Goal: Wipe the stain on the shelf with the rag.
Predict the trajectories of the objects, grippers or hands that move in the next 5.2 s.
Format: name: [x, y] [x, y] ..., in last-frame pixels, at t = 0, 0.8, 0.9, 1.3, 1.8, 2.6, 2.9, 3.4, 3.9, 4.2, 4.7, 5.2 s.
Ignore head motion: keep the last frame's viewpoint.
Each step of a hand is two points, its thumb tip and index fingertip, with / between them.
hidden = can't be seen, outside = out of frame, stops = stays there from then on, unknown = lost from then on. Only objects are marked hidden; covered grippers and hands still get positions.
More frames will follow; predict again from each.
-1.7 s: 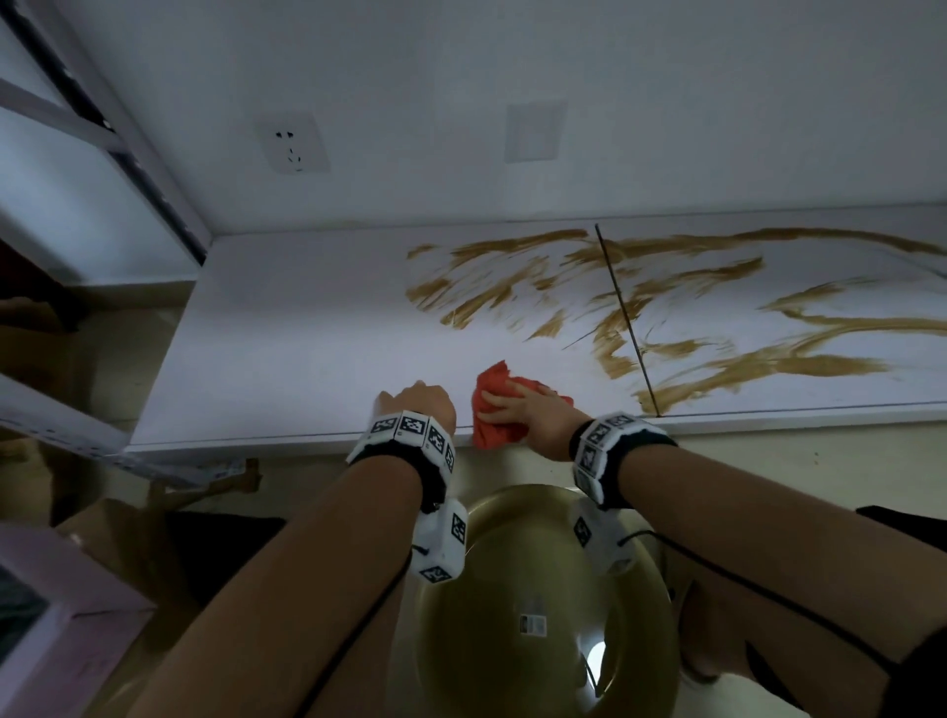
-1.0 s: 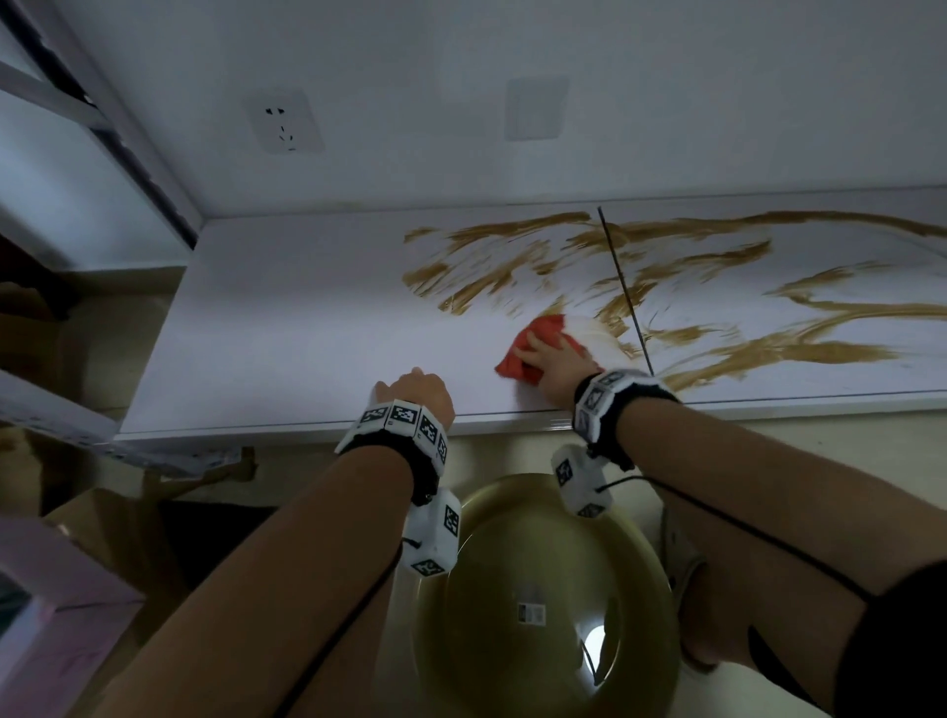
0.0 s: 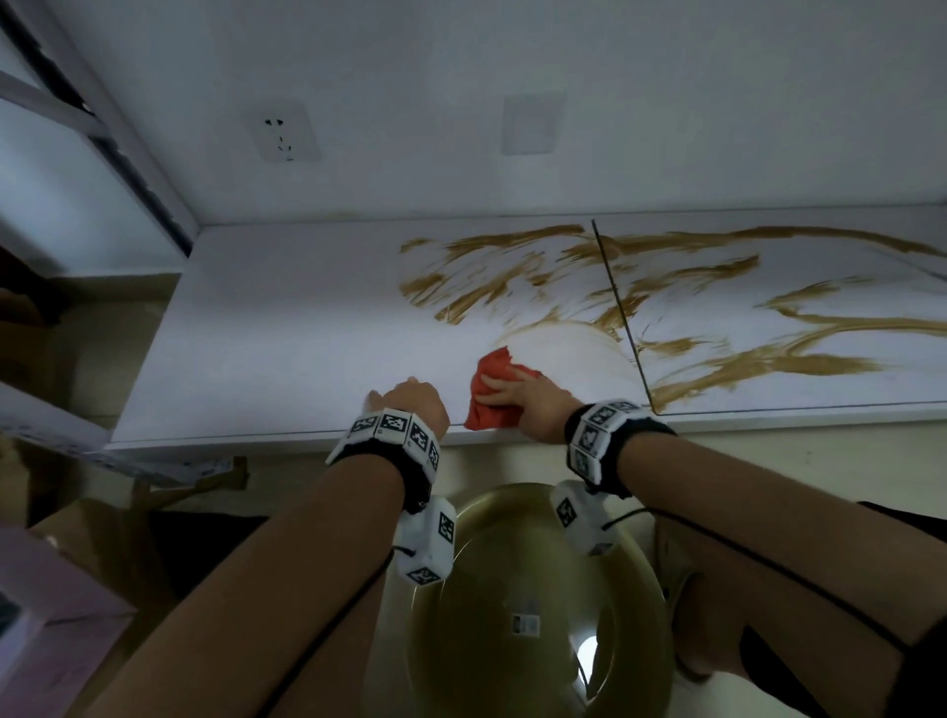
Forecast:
red rag: [497, 389] [494, 362] [491, 380] [539, 430] [472, 421] [482, 421] [512, 457] [496, 460] [474, 426] [487, 437] [498, 387] [484, 430]
left hand: [420, 408]/[413, 396] [420, 407]/[415, 400] [419, 409]/[420, 417] [394, 425]/[408, 397] [353, 416]/[373, 333] [400, 406]/[417, 385] [421, 465]/[454, 410] [470, 367]/[480, 369] [410, 285]/[452, 340] [465, 299]/[480, 326] [480, 274]/[495, 259] [425, 375]/[435, 330]
right hand: [515, 414]/[473, 391] [501, 398]/[472, 365] [508, 412]/[472, 384] [560, 430]/[523, 414] [491, 395]/[453, 407] [555, 363]/[554, 373] [534, 370]/[520, 366] [532, 350]/[523, 352] [591, 336]/[547, 356] [567, 366]/[551, 398] [585, 350]/[526, 388] [589, 437]/[576, 432]

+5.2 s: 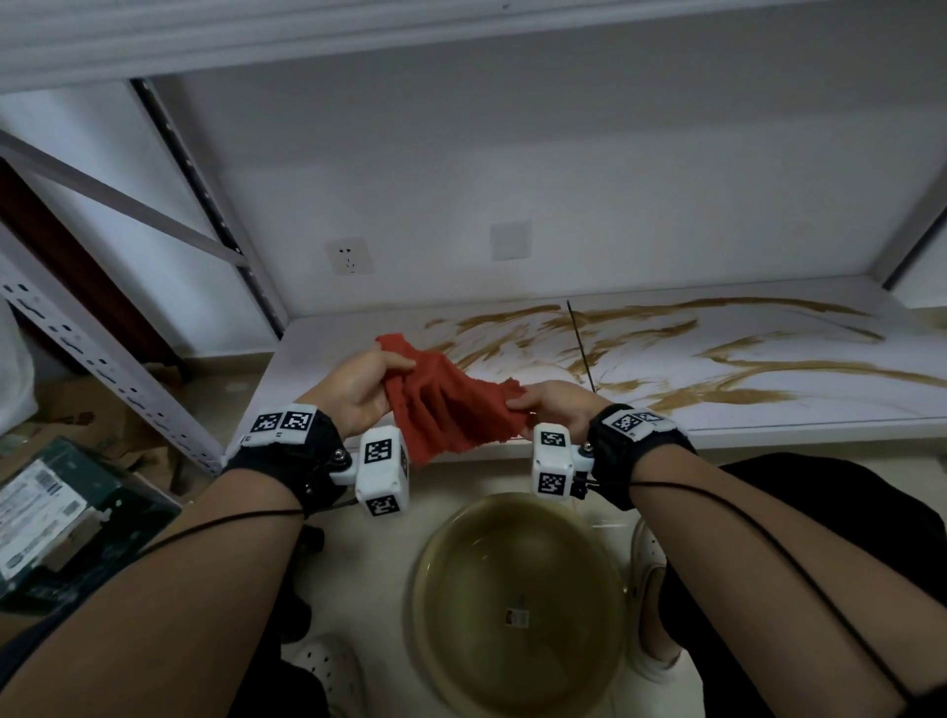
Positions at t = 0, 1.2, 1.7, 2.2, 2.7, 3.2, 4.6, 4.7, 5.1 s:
red rag: [447, 401] [461, 398] [485, 403] [481, 402] [504, 407] [515, 418] [530, 369] [512, 393] [508, 398]
left hand: [414, 368]/[421, 348] [385, 362]/[396, 375] [430, 355]/[436, 348] [442, 368]/[455, 381] [470, 328]/[499, 364] [444, 346]/[467, 377] [443, 388]/[457, 395] [444, 388]/[457, 396] [425, 419]/[425, 422]
right hand: [509, 408]/[500, 404] [535, 366]/[517, 381] [503, 376]/[493, 372] [503, 369]/[494, 375] [517, 345]/[482, 384] [524, 375]/[511, 397] [540, 383]/[542, 369] [523, 405]/[520, 387] [499, 423]/[490, 405]

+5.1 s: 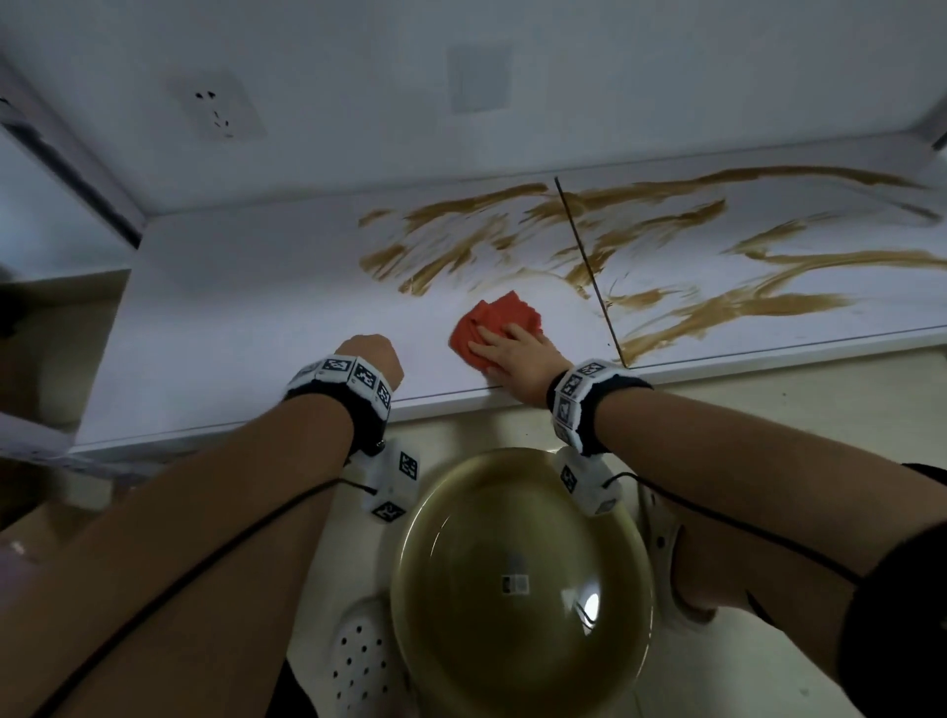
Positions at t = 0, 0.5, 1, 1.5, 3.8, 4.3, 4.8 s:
red rag: [496, 329] [486, 306] [458, 334] [588, 343] hidden hidden [478, 279]
left hand: [378, 370]/[379, 379] [383, 362]/[380, 370] [381, 368]/[373, 358] [382, 384]/[383, 397] unknown
right hand: [485, 367]/[470, 339] [491, 346]/[456, 314] [470, 376]/[424, 347] [594, 389]/[556, 341] unknown

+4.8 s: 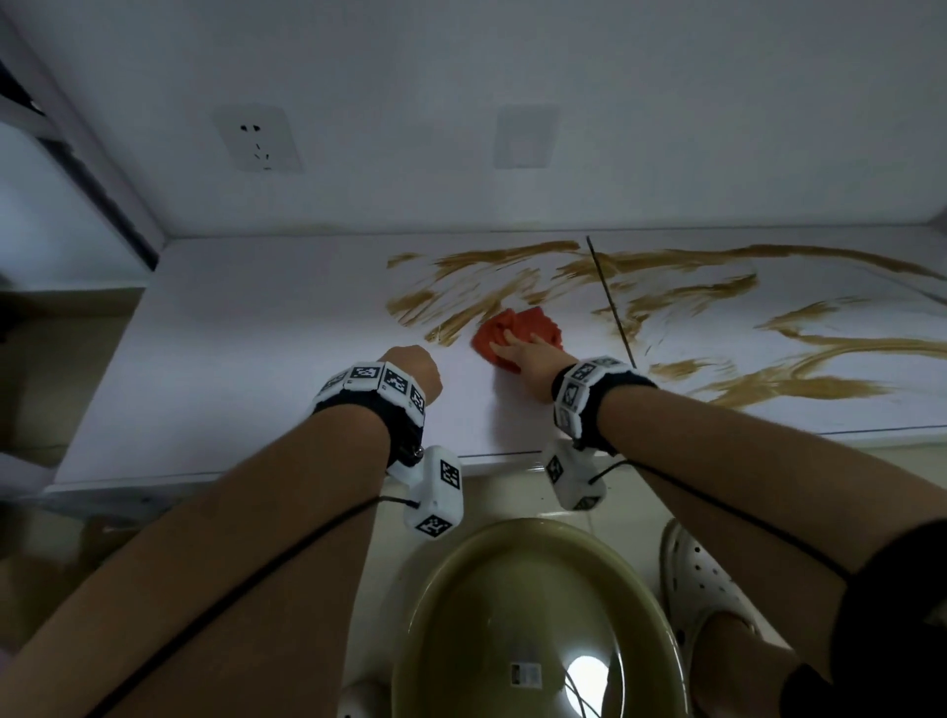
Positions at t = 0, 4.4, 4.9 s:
red rag: [515, 336] [506, 334] [489, 355]
left hand: [418, 381]/[414, 389] [395, 367]/[390, 369] unknown
right hand: [534, 376]/[490, 344] [493, 348]/[486, 315] [481, 385]/[461, 349]

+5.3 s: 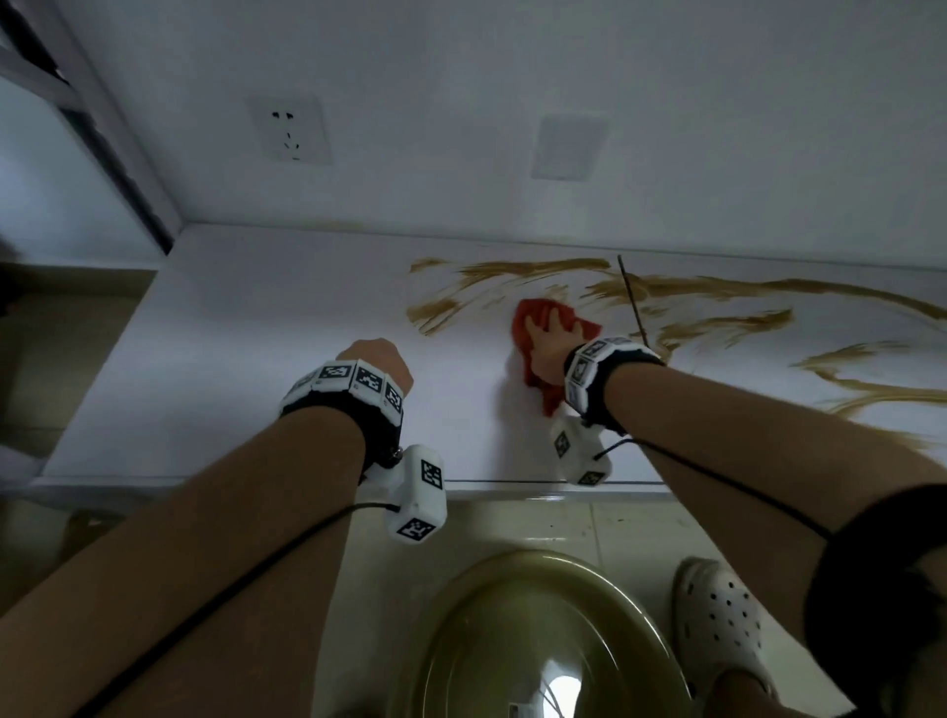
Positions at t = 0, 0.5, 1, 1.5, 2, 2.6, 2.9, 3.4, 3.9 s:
red rag: [477, 366] [438, 355] [509, 340] [420, 325] [450, 352] [487, 302] [437, 334] [502, 296] [432, 329]
left hand: [390, 370]/[387, 378] [369, 381]/[373, 397] [356, 368]/[363, 378] [345, 369]/[354, 381] [349, 367]/[354, 380] [331, 360]/[337, 372] [329, 361]/[335, 373] [344, 353]/[351, 362] [347, 355]/[353, 364]

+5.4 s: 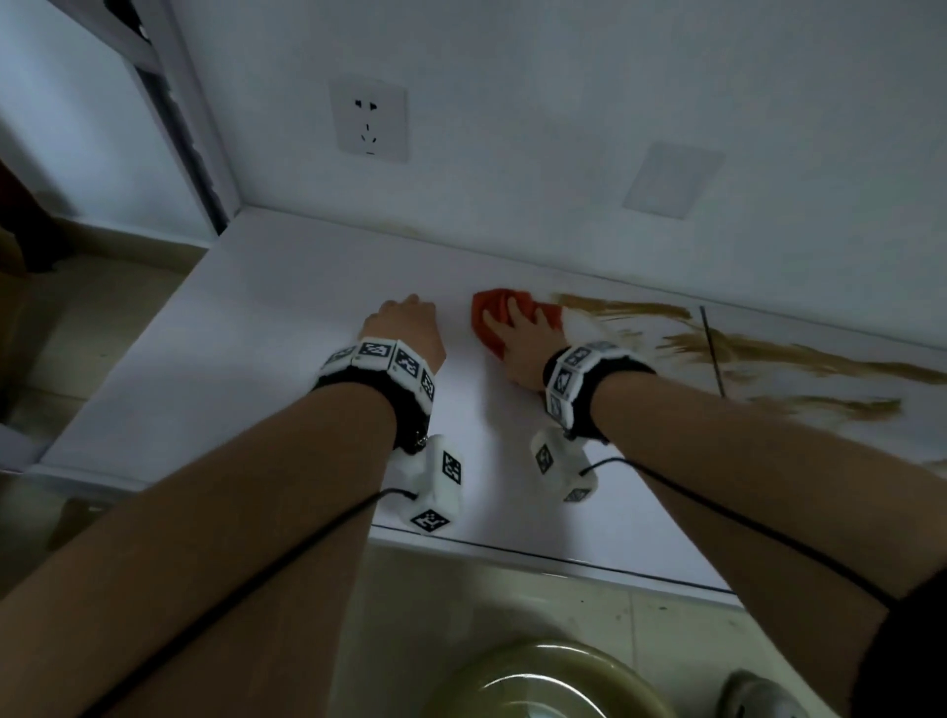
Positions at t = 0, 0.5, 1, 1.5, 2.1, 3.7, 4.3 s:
red rag: [512, 318] [526, 347] [530, 307] [603, 375] [646, 339] [659, 354] [627, 384]
left hand: [419, 335]/[424, 306] [561, 376]/[535, 344] [541, 360]/[550, 314] [612, 401]/[606, 383] [657, 361]/[637, 334] [642, 376]/[654, 353] [568, 358]/[570, 351]
right hand: [499, 355]/[486, 311] [611, 375]/[607, 345] [652, 370]/[648, 337] [688, 389]/[679, 354] [712, 413]/[702, 372] [739, 417]/[720, 364] [641, 380]/[653, 356]

